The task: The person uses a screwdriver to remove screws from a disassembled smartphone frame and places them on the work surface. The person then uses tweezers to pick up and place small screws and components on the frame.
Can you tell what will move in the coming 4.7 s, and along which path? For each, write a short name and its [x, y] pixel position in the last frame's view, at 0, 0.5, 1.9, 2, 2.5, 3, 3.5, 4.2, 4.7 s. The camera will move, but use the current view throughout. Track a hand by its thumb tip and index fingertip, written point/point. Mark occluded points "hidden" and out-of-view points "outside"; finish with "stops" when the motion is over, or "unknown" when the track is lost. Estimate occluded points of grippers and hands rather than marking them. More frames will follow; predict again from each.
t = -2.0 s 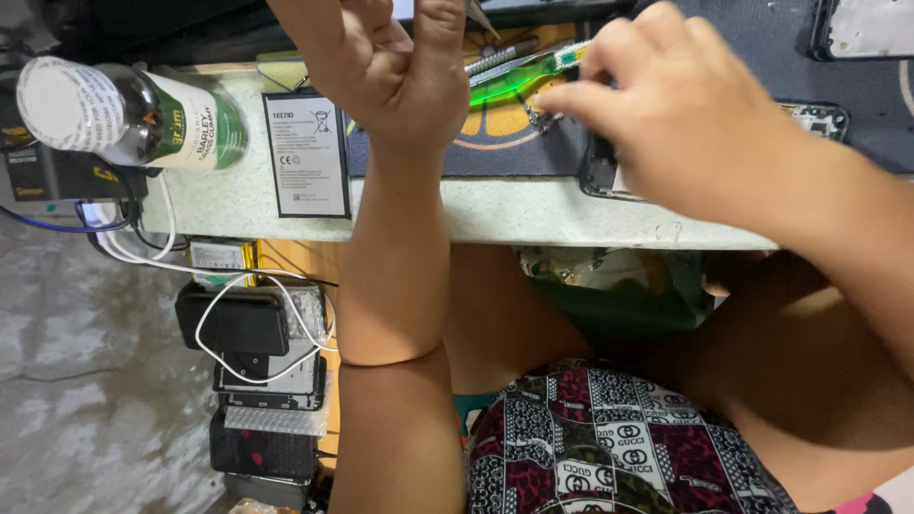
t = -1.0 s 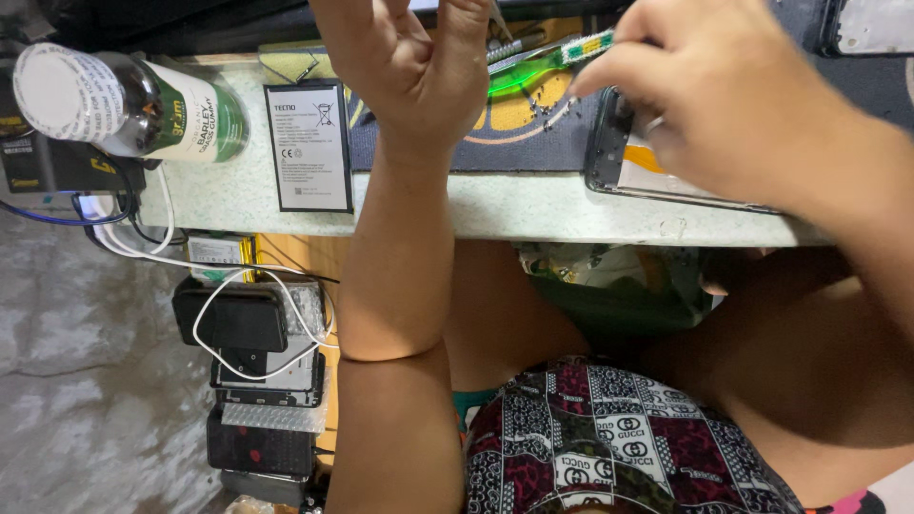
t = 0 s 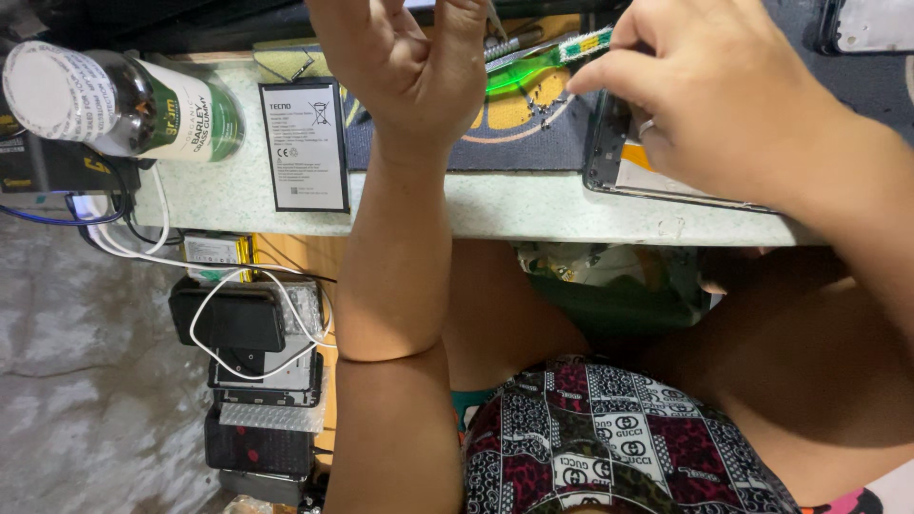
silver screwdriver with red cap: [494, 17] [493, 20] outside outside outside outside outside outside outside
left hand: outside outside outside outside outside outside outside outside [578, 19]/outside
right hand: [646, 122]/[591, 90] [639, 121]/[592, 107] [609, 41]/[604, 44] [608, 41]/[604, 44] [608, 37]/[608, 42] [608, 37]/[606, 38] [609, 37]/[610, 35] [616, 10]/[614, 13] [650, 93]/[662, 61]

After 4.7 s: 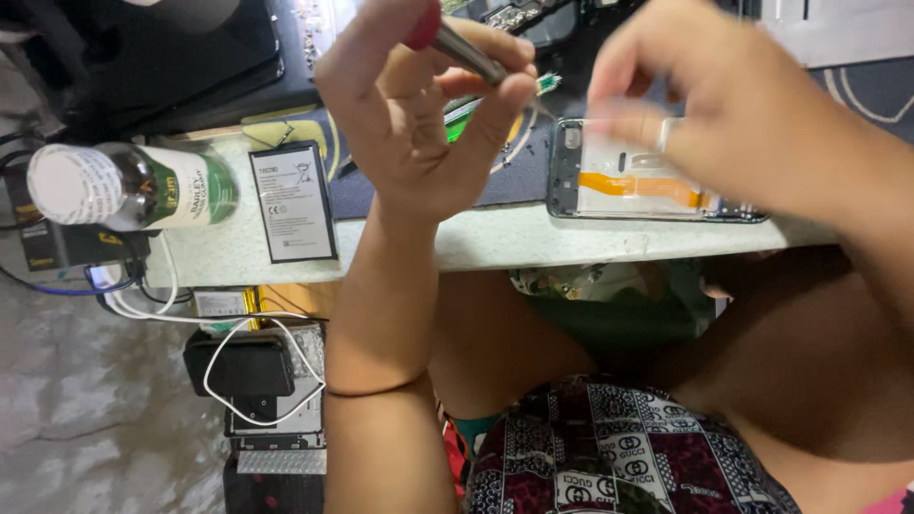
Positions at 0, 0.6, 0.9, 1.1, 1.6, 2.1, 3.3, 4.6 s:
silver screwdriver with red cap: [474, 60] [562, 89] [577, 90] [580, 90] [588, 94] [604, 112] hidden [600, 90]
phone frame with orange flex cable: [657, 171] [672, 172] [680, 173] [682, 174] [684, 175] [683, 177] [683, 182] [694, 156]
left hand: [521, 83]/outside [585, 116]/[558, 35] [595, 117]/[571, 40] [598, 117]/[575, 40] [603, 120]/[591, 45] [622, 131]/[638, 57] [637, 129]/[661, 55] [606, 115]/[617, 34]
right hand: [601, 133]/[608, 104] [612, 225]/[607, 144] [616, 229]/[611, 147] [618, 228]/[614, 146] [619, 229]/[614, 145] [617, 231]/[622, 148] [620, 232]/[615, 145] [626, 229]/[603, 157]

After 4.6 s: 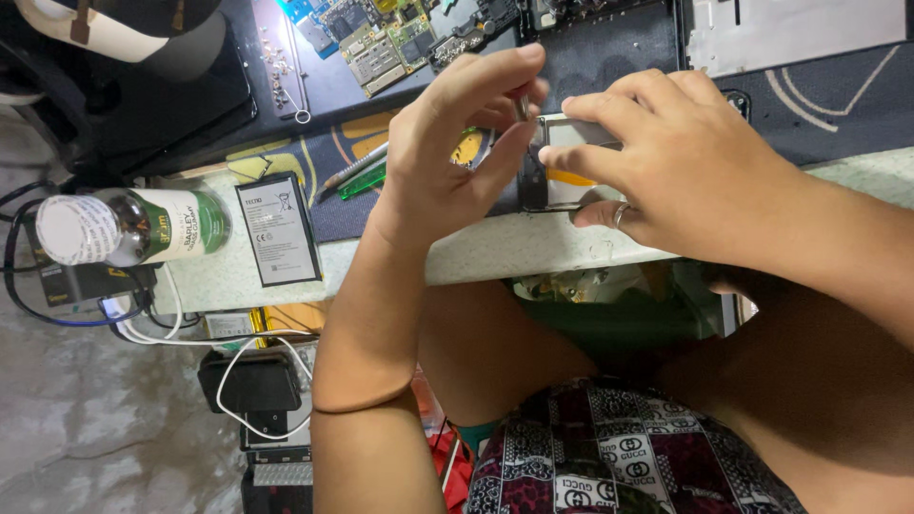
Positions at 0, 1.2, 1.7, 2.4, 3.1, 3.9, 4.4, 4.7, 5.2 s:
silver screwdriver with red cap: [523, 104] [507, 102] [522, 105] [421, 242] [391, 217] [384, 215] [380, 220] [374, 229] [381, 232]
phone frame with orange flex cable: [631, 154] [629, 155] [629, 158] [594, 159] [626, 133] [609, 170] [629, 175] stops
left hand: [538, 125]/[521, 55] [532, 118]/[498, 54] [542, 122]/[512, 56] [459, 221]/[382, 241] [414, 215]/[333, 226] [398, 213]/[330, 220] [390, 221]/[326, 224] [383, 226]/[319, 229] [385, 233]/[319, 232]
right hand: [588, 227]/[555, 161] [587, 227]/[553, 156] [586, 228]/[556, 158] [563, 203]/[540, 148] [592, 92]/[598, 92] [597, 224]/[573, 209] [517, 139]/[506, 140] [494, 141]/[470, 133] [483, 162]/[460, 147]

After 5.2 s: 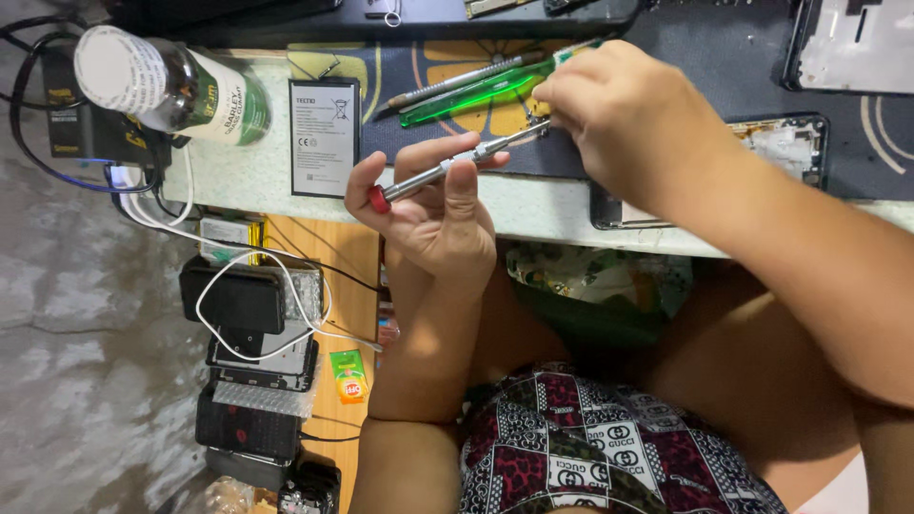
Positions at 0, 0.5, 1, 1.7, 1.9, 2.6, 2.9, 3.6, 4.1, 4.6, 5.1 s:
right hand: [563, 120]/[544, 97] [553, 137]/[531, 126] [569, 143]/[545, 136] [577, 153]/[565, 143] [572, 148]/[552, 129] [585, 149]/[578, 140] [571, 116]/[562, 103] [685, 57]/[648, 51] [585, 142]/[576, 140] [665, 59]/[666, 40] [736, 56]/[735, 41]

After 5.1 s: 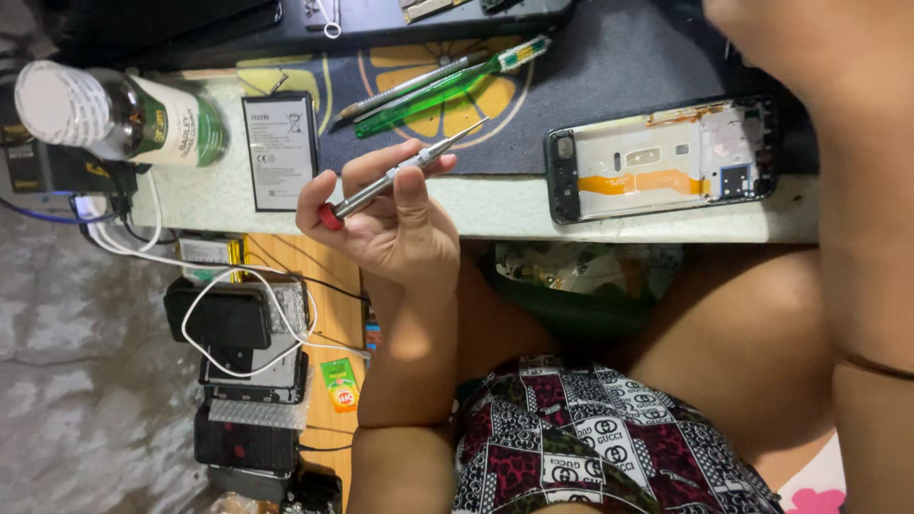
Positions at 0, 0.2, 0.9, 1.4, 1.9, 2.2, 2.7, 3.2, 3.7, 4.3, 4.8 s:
silver screwdriver with red cap: [398, 173] [403, 172] [404, 175] [403, 175] [398, 180] [388, 179] [391, 181] [388, 174] [346, 128] [356, 114] [356, 116]
left hand: [404, 176]/[331, 173] [403, 176]/[329, 173] [407, 178]/[333, 174] [405, 178]/[332, 176] [398, 182]/[326, 179] [387, 187]/[314, 183] [391, 186]/[323, 188] [387, 180]/[302, 177] [476, 119]/[458, 92] [491, 118]/[481, 103] [498, 120]/[487, 113]
right hand: [675, 51]/[673, 36] [675, 46]/[673, 32] [671, 39]/[666, 27] [672, 42]/[667, 30] [516, 143]/[510, 138] [534, 106]/[528, 100] [506, 137]/[505, 133] [490, 127]/[491, 121] [489, 107]/[481, 104] [497, 116]/[491, 111] [499, 117]/[499, 106]

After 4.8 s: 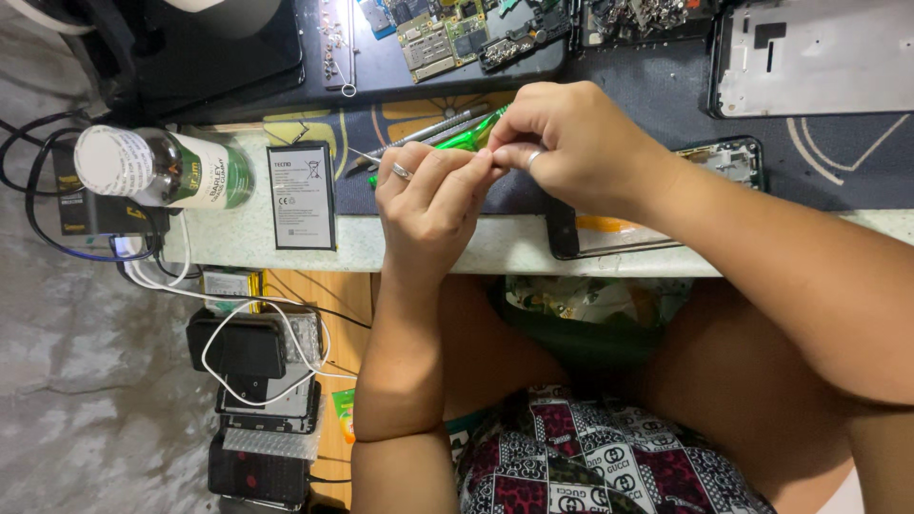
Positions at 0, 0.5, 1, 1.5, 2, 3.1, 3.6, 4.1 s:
left hand: [500, 160]/[489, 154] [501, 159]/[492, 157] [495, 156]/[491, 154] [494, 157]/[485, 165] [495, 158]/[489, 156] [507, 171]/[493, 176] [492, 160]/[487, 158] [506, 166]/[504, 158]
right hand: [501, 156]/[501, 147] [505, 153]/[506, 145] [504, 142]/[505, 135] [519, 148]/[517, 143] [528, 155]/[526, 143] [542, 127]/[543, 107] [552, 121]/[554, 105] [521, 159]/[517, 147]

